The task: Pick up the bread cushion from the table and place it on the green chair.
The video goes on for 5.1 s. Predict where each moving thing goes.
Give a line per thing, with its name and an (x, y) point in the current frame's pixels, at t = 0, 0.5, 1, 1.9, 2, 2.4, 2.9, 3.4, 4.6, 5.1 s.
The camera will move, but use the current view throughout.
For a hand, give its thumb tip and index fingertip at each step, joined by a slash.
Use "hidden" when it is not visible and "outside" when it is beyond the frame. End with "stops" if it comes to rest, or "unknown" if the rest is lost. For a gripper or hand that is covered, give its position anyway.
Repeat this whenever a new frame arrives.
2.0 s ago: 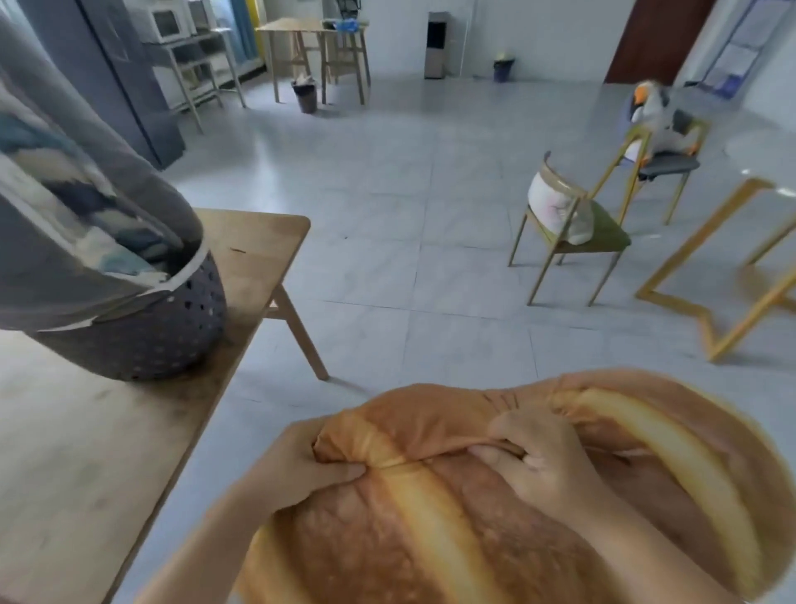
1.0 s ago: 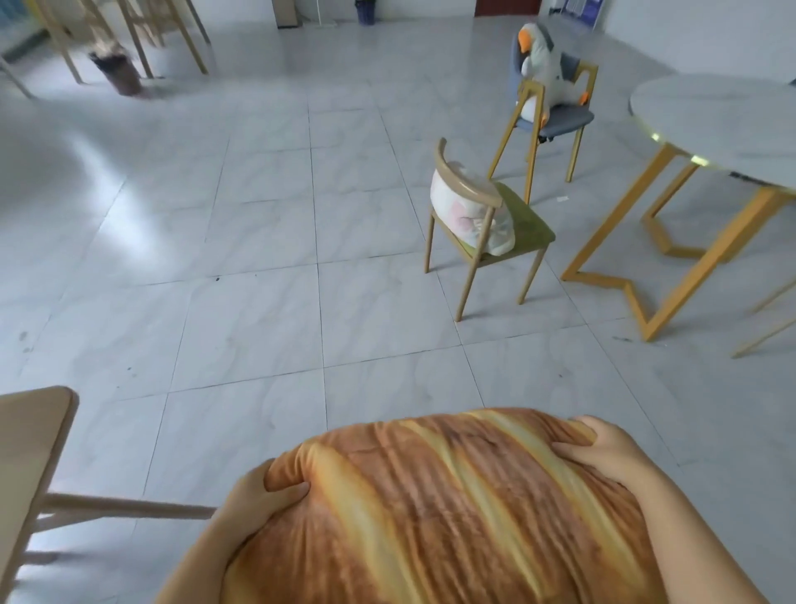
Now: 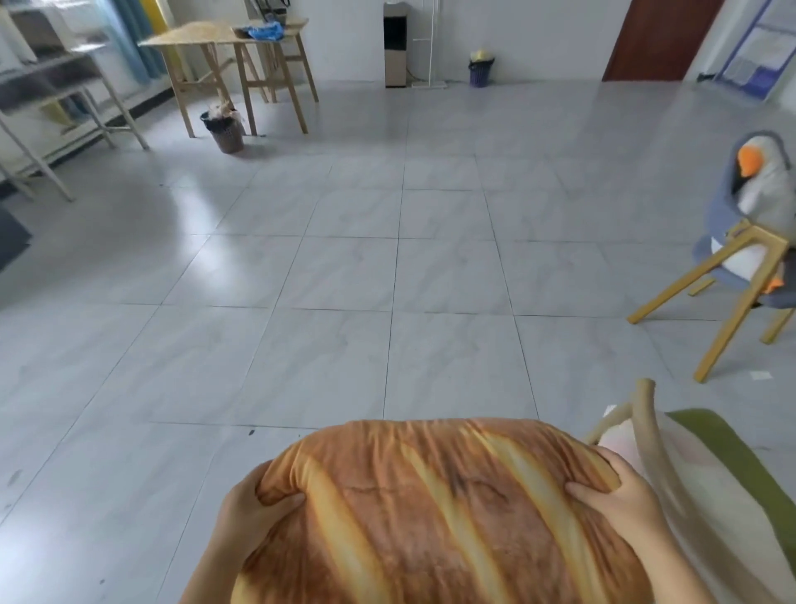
bread-shaped cushion: (442, 523) (481, 257) (552, 158) (660, 92) (680, 84) (757, 84) outside outside outside outside
left hand: (302, 503)/(290, 464) (413, 214)/(408, 209) (501, 145)/(498, 135) (628, 76)/(628, 69) (645, 71)/(646, 64) (731, 65)/(728, 69) outside outside outside outside
right hand: (560, 490)/(578, 457) (560, 275)/(581, 267) (610, 153)/(627, 164) (700, 103)/(719, 101) (719, 88)/(737, 96) (795, 86)/outside outside outside outside outside

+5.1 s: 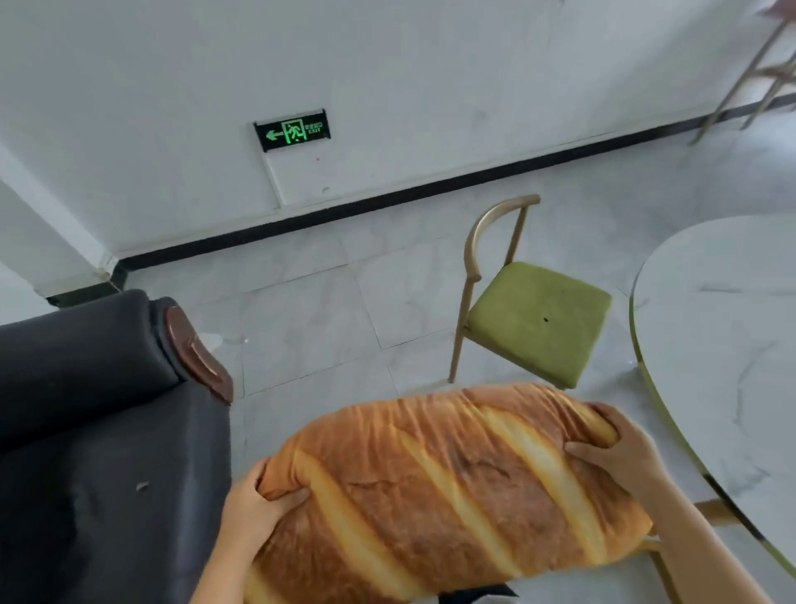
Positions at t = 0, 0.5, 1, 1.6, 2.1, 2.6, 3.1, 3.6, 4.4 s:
bread-shaped cushion: (448, 496) (486, 292) (517, 286) (532, 257) (534, 263) (530, 262) (522, 268) (527, 257) (525, 260)
left hand: (324, 480)/(297, 461) (403, 305)/(385, 303) (473, 324)/(455, 315) (488, 295)/(482, 298) (527, 269)/(493, 257) (508, 276)/(488, 264) (513, 303)/(484, 299) (518, 305)/(498, 286) (508, 289)/(502, 283)
right hand: (554, 449)/(577, 411) (551, 276)/(564, 256) (557, 263)/(559, 245) (548, 243)/(558, 240) (556, 265)/(557, 290) (550, 267)/(566, 274) (511, 254)/(526, 239) (530, 256)/(539, 252) (533, 266)/(540, 261)

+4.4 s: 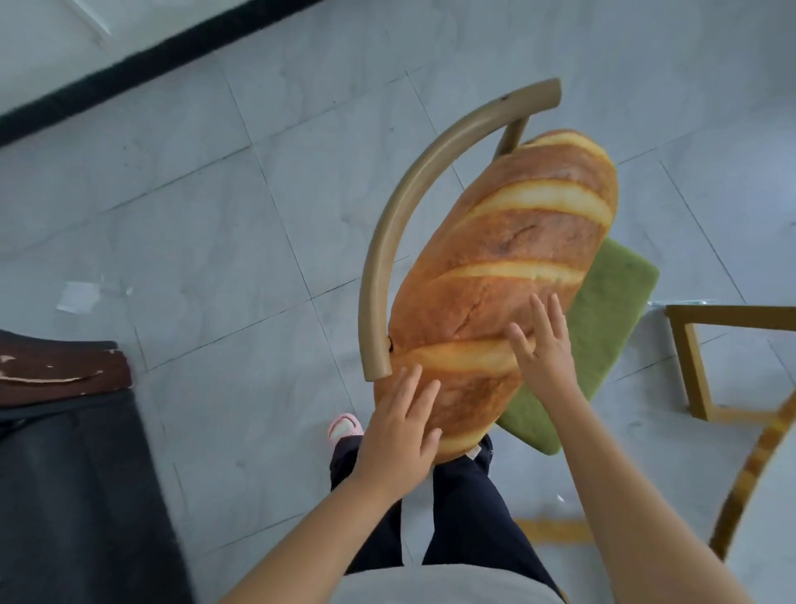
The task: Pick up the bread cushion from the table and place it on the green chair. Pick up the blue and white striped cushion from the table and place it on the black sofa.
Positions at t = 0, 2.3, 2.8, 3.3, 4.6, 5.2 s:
left hand: (441, 423)/(435, 380) outside outside outside outside unknown
right hand: (509, 321)/(529, 290) outside outside outside outside unknown

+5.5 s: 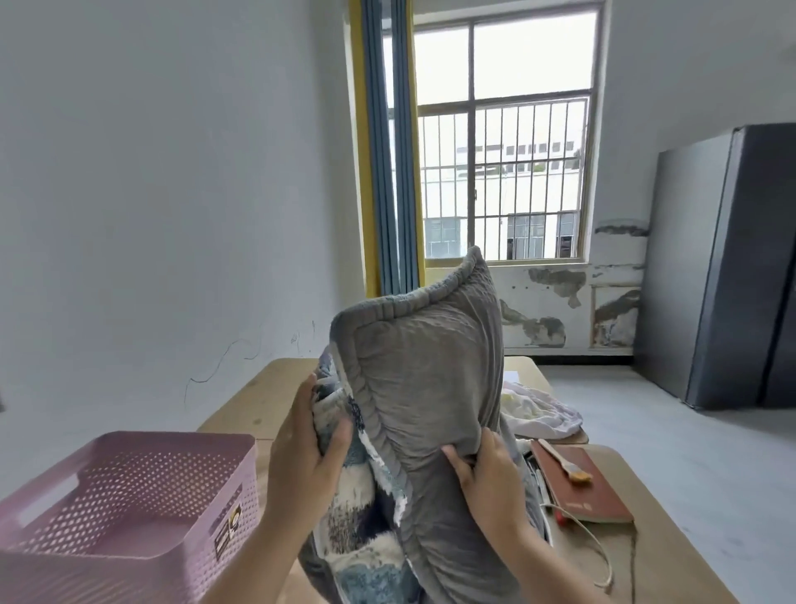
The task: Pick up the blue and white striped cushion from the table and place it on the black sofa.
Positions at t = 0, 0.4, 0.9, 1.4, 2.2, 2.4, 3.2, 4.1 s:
blue and white striped cushion: (429, 442) (440, 434) (465, 360) (629, 406) outside outside outside outside
left hand: (350, 416)/(319, 370) (393, 460)/(372, 428) (418, 491)/(417, 462) (579, 409)/(511, 380) outside outside outside outside
right hand: (448, 440)/(461, 451) (469, 369)/(483, 400) (532, 242)/(521, 271) (768, 346)/(728, 346) outside outside outside outside

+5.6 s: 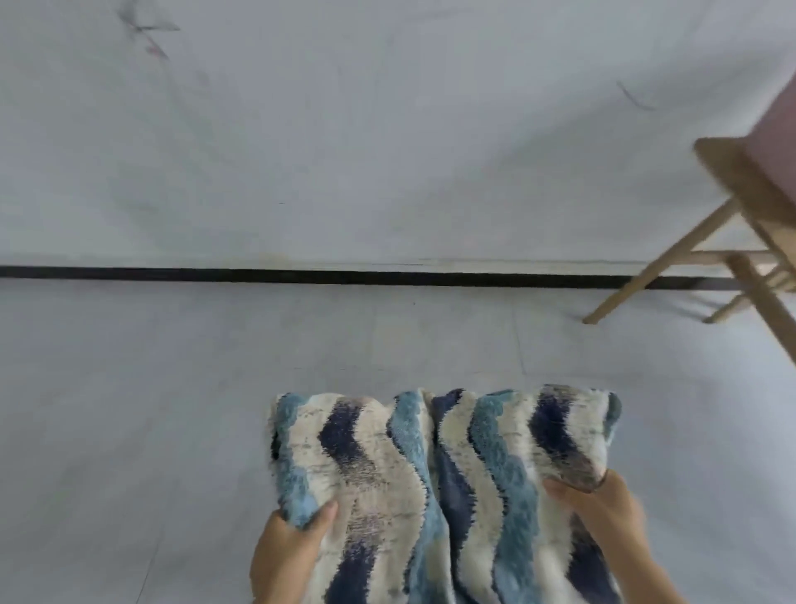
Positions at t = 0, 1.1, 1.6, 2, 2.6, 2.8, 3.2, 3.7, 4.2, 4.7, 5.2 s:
blue and white striped cushion: (442, 504) outside outside outside outside outside outside outside outside outside outside
left hand: (336, 494)/(313, 529) outside outside outside outside outside outside outside outside outside outside
right hand: (540, 482)/(562, 480) outside outside outside outside outside outside outside outside outside outside

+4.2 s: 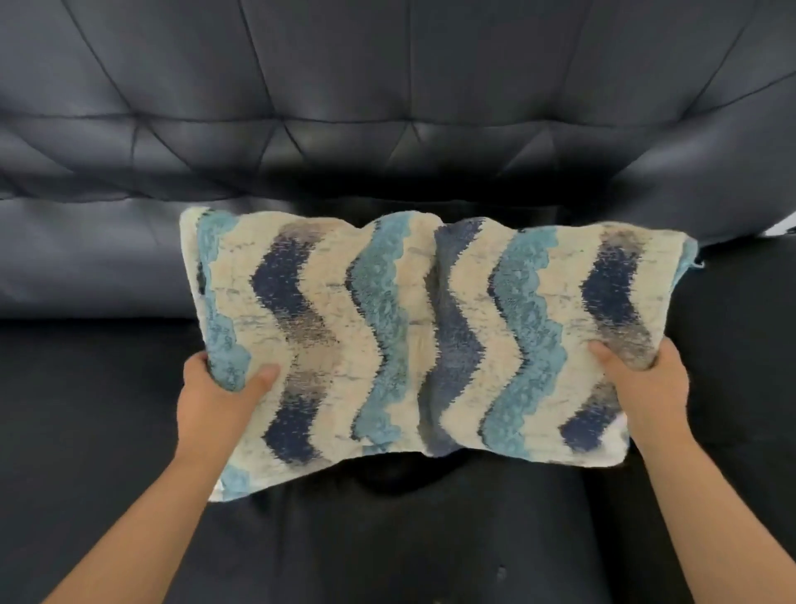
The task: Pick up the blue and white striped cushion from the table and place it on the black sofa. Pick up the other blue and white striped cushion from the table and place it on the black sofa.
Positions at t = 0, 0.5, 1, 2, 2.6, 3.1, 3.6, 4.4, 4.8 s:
blue and white striped cushion: (429, 342) (429, 347) (448, 346) (448, 346) (448, 346) hidden hidden hidden hidden
left hand: (272, 366)/(218, 347) (363, 339)/(321, 315) (374, 371)/(342, 341) (551, 548)/(535, 514) unknown
right hand: (592, 341)/(630, 324) (493, 327)/(522, 287) (481, 370)/(509, 333) (661, 564)/(658, 517) unknown

